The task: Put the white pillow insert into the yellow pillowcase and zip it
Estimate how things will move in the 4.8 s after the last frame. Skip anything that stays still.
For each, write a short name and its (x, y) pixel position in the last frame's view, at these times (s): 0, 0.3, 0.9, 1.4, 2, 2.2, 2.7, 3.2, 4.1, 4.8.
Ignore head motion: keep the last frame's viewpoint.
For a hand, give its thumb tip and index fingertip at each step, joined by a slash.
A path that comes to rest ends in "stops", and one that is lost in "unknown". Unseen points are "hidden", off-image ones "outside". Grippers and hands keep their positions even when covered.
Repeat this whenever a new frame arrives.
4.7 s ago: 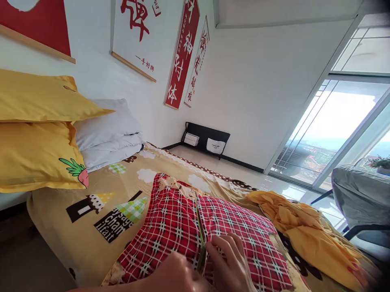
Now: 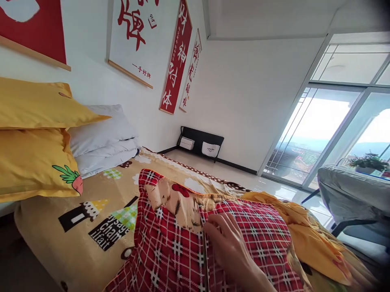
red plaid pillow: (204, 243) (206, 244) (210, 241) (214, 242) (215, 242) (215, 243) (218, 246) (248, 288) outside outside
right hand: (217, 229)/(205, 231) (228, 234)/(213, 232) (215, 248)/(208, 245) (226, 249)/(218, 253) (229, 238)/(216, 240) (230, 250)/(218, 247) (225, 283)/(220, 265) unknown

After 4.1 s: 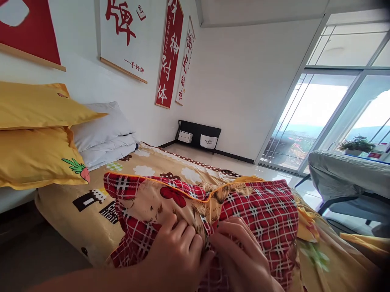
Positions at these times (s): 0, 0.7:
left hand: (209, 246)/(197, 252) (200, 252)/(194, 266)
right hand: (224, 242)/(211, 242) (205, 221)/(196, 223)

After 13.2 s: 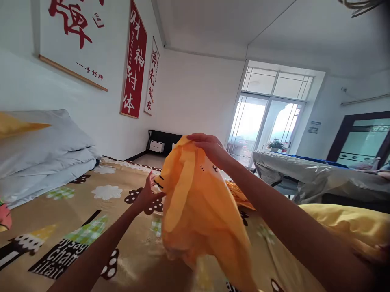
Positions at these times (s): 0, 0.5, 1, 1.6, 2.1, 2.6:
yellow pillowcase with carrot print: (198, 207) (176, 211) (174, 218) (168, 215) (200, 196) (231, 200)
left hand: (165, 194)/(157, 176) (133, 178)/(135, 180) (134, 183)/(135, 187) (116, 190)/(116, 193) (155, 214)/(161, 209) (170, 228)/(172, 212)
right hand: (193, 143)/(187, 138) (206, 168)/(202, 166) (199, 216)/(191, 194) (205, 188)/(196, 174) (236, 134)/(230, 134) (234, 106)/(232, 110)

